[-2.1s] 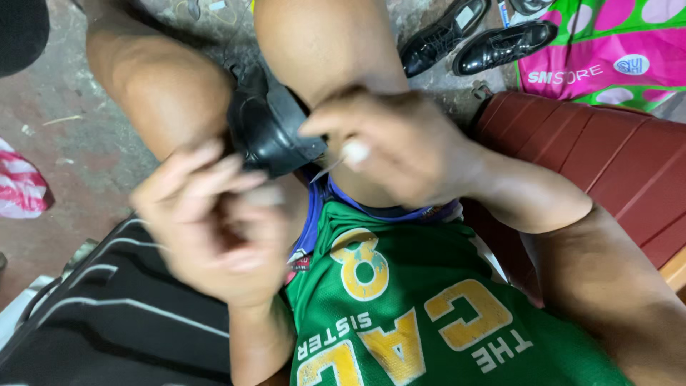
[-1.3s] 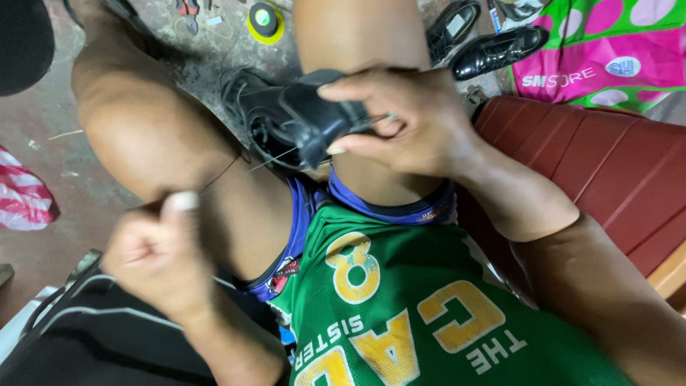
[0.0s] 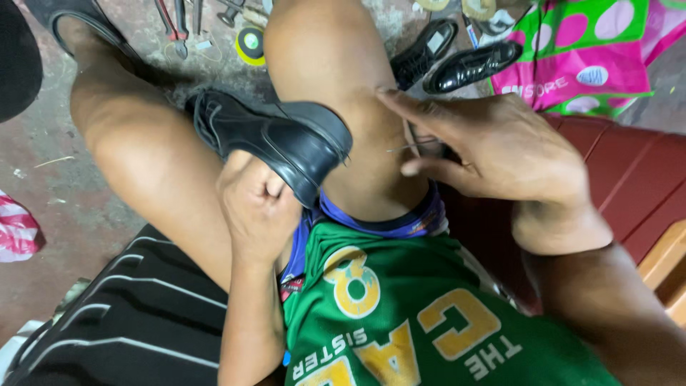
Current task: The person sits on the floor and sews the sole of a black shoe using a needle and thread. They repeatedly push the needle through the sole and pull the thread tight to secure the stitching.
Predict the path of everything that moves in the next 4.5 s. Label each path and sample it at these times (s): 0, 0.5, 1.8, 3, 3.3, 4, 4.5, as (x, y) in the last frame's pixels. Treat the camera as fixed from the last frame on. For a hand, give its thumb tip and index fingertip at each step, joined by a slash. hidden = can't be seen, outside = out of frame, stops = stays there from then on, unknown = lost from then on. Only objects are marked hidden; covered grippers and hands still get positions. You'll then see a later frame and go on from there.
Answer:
black leather lace-up shoe: (277, 139) (263, 150) (277, 148) (265, 130) (260, 147) (257, 146) (260, 135)
sewing awl with brass handle: (418, 143) (370, 124) (357, 139) (355, 175) (355, 185) (348, 167) (343, 154)
black sewing thread: (347, 161) (376, 191) (362, 196) hidden hidden (354, 110) (338, 125)
left hand: (301, 159)/(281, 177) (329, 200)/(320, 207) (312, 193)/(300, 207) (286, 183)/(286, 171) (294, 178)/(290, 176) (274, 172)/(265, 168) (282, 165)/(269, 162)
right hand: (407, 177)/(385, 94) (337, 156)/(301, 116) (344, 138)/(326, 129) (339, 180)/(348, 187) (302, 175)/(327, 174) outside/(605, 30) (364, 158)/(330, 140)

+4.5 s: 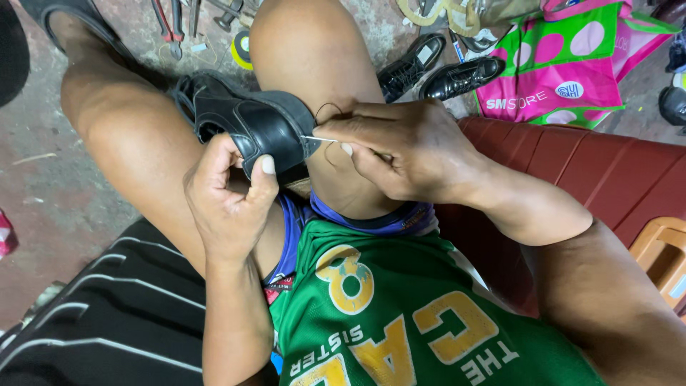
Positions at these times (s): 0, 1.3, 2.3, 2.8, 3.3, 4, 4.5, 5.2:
black leather lace-up shoe: (249, 123) (257, 121) (257, 130) (249, 135) (247, 130) (248, 138) (237, 133) (237, 133)
sewing awl with brass handle: (332, 140) (327, 139) (360, 128) (326, 139) (318, 140) (336, 134) (361, 136) hidden
black sewing thread: (327, 110) hidden hidden hidden hidden (318, 143) (319, 159) hidden
left hand: (271, 154)/(258, 152) (292, 157)/(284, 138) (290, 165)/(283, 157) (248, 164)/(266, 164) (277, 156)/(277, 166) (281, 159)/(277, 172) (248, 203)/(236, 187) (192, 161)/(167, 129)
right hand: (353, 145)/(319, 125) (356, 143)/(348, 135) (355, 133)/(358, 124) (334, 144)/(341, 132) (326, 146)/(335, 132) (329, 141)/(358, 104) (348, 164)/(390, 130) (298, 190)/(315, 139)

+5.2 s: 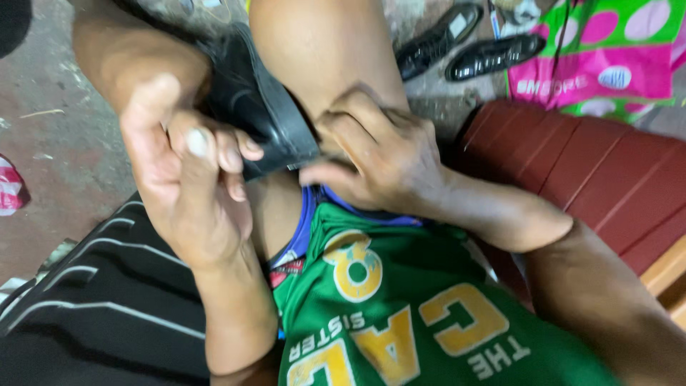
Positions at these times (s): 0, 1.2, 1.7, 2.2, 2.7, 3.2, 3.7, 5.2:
black leather lace-up shoe: (255, 107) (255, 107) (255, 107) (269, 98) (279, 102) (289, 103) (218, 80) (285, 76)
sewing awl with brass handle: hidden hidden (336, 170) (359, 118) (386, 111) (372, 123) (372, 151) (359, 158)
black sewing thread: hidden (318, 181) (323, 178) (249, 175) (180, 173) hidden hidden hidden
left hand: (200, 138)/(176, 102) (335, 179)/(224, 99) (264, 154)/(221, 122) (280, 144)/(265, 151) (157, 202)/(147, 206) (301, 132)/(284, 147) (296, 171)/(285, 171) (292, 123)/(242, 66)

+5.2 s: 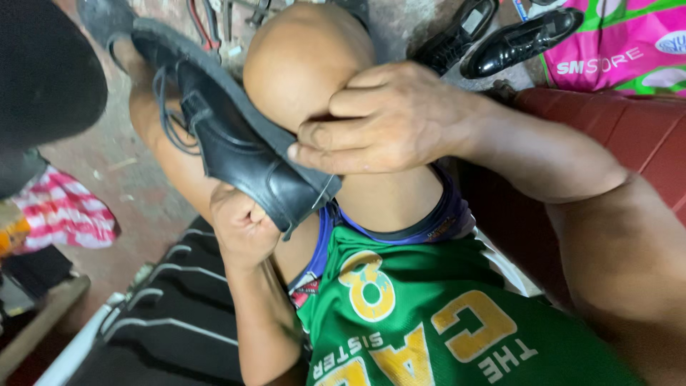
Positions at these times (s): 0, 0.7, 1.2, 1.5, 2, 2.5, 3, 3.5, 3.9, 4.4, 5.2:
black leather lace-up shoe: (236, 134) (226, 136) (211, 144) (227, 138) (216, 143) (222, 140) (204, 126) (190, 130) (192, 131) (207, 127) (217, 131)
sewing awl with brass handle: (327, 188) (378, 167) (375, 199) (342, 221) (325, 204) (308, 186) (290, 169) (294, 153) (296, 150) (300, 159) (352, 144)
black sewing thread: hidden (329, 201) (328, 192) (327, 186) (326, 176) (353, 128) (292, 127) stops
left hand: (272, 160)/(224, 120) (276, 184)/(270, 191) (280, 209)/(278, 207) (297, 202)/(280, 212) (279, 206)/(262, 195) (253, 185)/(246, 177) (257, 178)/(245, 167) (269, 176)/(255, 173) (270, 172)/(260, 173) (271, 174)/(259, 160) (239, 211)/(234, 191)
right hand: (335, 148)/(300, 149) (371, 177)/(370, 174) (350, 218)/(367, 215) (309, 215)/(337, 212) (354, 161)/(363, 171) (478, 107)/(459, 107) (329, 173)/(290, 161) (341, 187)/(298, 149) (340, 177)/(305, 146) (323, 163)/(316, 155) (335, 150)/(339, 141)

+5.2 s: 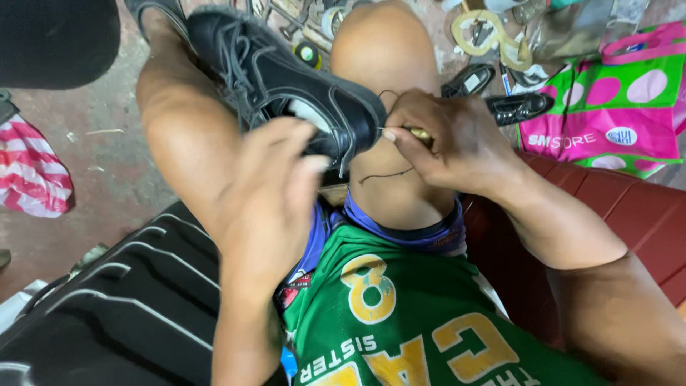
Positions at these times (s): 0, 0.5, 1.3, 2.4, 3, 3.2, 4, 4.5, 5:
black leather lace-up shoe: (287, 91) (292, 92) (278, 90) (299, 110) (310, 72) (310, 72) (310, 72) (310, 72) (304, 82)
sewing awl with brass handle: (409, 133) (398, 131) (356, 134) (394, 148) (390, 162) (386, 155) (394, 148) (400, 143) (378, 130)
black sewing thread: (381, 175) (376, 169) (355, 100) (375, 153) (367, 172) (369, 171) (354, 181) (369, 155) (277, 153)
left hand: (301, 167)/(298, 148) (209, 174)/(228, 186) (308, 146)/(311, 151) (269, 162)/(259, 148) (303, 153)/(297, 150) (293, 156)/(271, 131) (364, 178)/(294, 101) (267, 147)/(260, 127) (263, 158)/(232, 198)
right hand: (391, 136)/(397, 128) (376, 135)/(385, 128) (362, 140)/(363, 127) (394, 147)/(441, 135) (361, 197)/(363, 146) (365, 163)/(369, 146) unknown

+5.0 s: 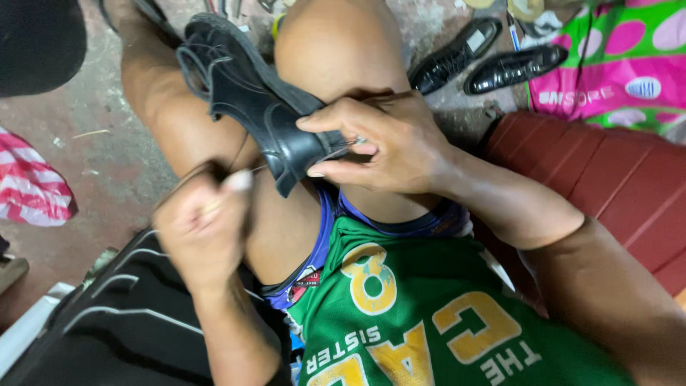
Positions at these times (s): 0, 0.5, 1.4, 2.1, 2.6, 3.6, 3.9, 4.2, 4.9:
black leather lace-up shoe: (263, 105) (267, 121) (263, 118) (254, 127) (257, 136) (273, 132) (271, 128) (264, 121) (228, 93)
sewing awl with brass handle: (356, 140) (380, 138) (379, 186) (306, 171) (370, 149) (415, 158) (397, 152) (364, 158) hidden
black sewing thread: (255, 168) (204, 187) (196, 177) (207, 183) (200, 185) (366, 176) (366, 174) (366, 157) (366, 130)
left hand: (240, 177)/(213, 222) (171, 203)/(155, 194) (314, 184)/(303, 186) (308, 191)/(304, 188) (311, 187)/(309, 177) (296, 178)/(296, 177) (303, 181)/(296, 180) (307, 179)/(293, 188) (294, 163)/(287, 155)
right hand: (318, 175)/(306, 125) (339, 169)/(328, 115) (341, 189)/(338, 128) (328, 177)/(321, 157) (342, 161)/(345, 153) (391, 175)/(420, 153) (384, 169)/(395, 173) (322, 159)/(339, 160) (468, 60)/(451, 78)

